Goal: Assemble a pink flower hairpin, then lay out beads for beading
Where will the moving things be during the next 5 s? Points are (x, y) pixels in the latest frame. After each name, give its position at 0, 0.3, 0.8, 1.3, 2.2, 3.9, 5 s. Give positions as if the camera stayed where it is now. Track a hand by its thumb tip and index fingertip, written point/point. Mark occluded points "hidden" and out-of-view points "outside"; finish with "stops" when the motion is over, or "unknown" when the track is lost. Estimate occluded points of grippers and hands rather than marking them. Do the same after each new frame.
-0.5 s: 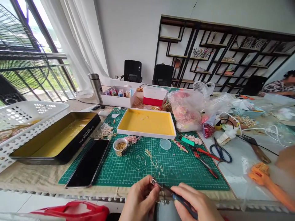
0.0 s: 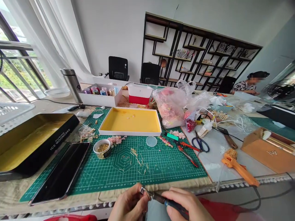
small pliers with dark blue handles: (165, 201) (181, 169) (181, 163) (178, 161) (178, 162) hidden hidden
gold hairpin ornament with dangling chains: (150, 196) (129, 192) (131, 190) (149, 191) (154, 179) (148, 189) (149, 191)
left hand: (149, 190)/(144, 202) (139, 166)/(135, 175) (138, 170)/(135, 177) (154, 173)/(152, 180) (162, 159)/(163, 161) (150, 172)/(151, 163) (149, 176)/(150, 163)
right hand: (172, 202)/(161, 196) (184, 170)/(180, 166) (184, 163)/(180, 162) (184, 163)/(180, 163) (187, 168)/(182, 168) unknown

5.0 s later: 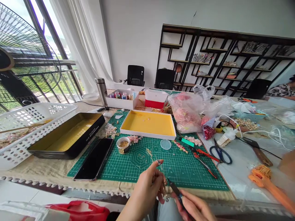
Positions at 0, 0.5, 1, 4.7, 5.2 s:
small pliers with dark blue handles: hidden (184, 187) (173, 187) hidden (183, 178)
gold hairpin ornament with dangling chains: (165, 190) (165, 180) (158, 179) (157, 187) (170, 186)
left hand: (164, 175)/(165, 164) (160, 173)/(165, 172) (156, 170)/(156, 177) (165, 174)/(161, 182) (170, 171)/(171, 176)

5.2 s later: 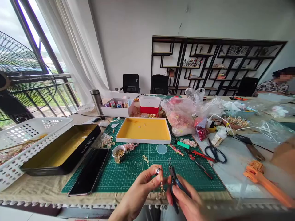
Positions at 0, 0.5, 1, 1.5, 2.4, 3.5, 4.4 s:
small pliers with dark blue handles: (175, 181) (179, 194) (170, 188) (169, 187) (166, 187) (184, 180) (206, 187)
gold hairpin ornament with dangling chains: (162, 191) (162, 184) (159, 183) (158, 183) (157, 184) (158, 176) (197, 196)
left hand: (162, 176)/(164, 181) (160, 169)/(160, 175) (156, 170)/(156, 175) (156, 169)/(156, 173) (155, 171)/(155, 175) (157, 166)/(159, 164) (172, 158)/(174, 160)
right hand: (175, 184)/(168, 185) (184, 197)/(176, 186) (175, 191)/(170, 183) (173, 191)/(168, 183) (175, 196)/(167, 184) (181, 178)/(175, 179) (200, 180)/(196, 190)

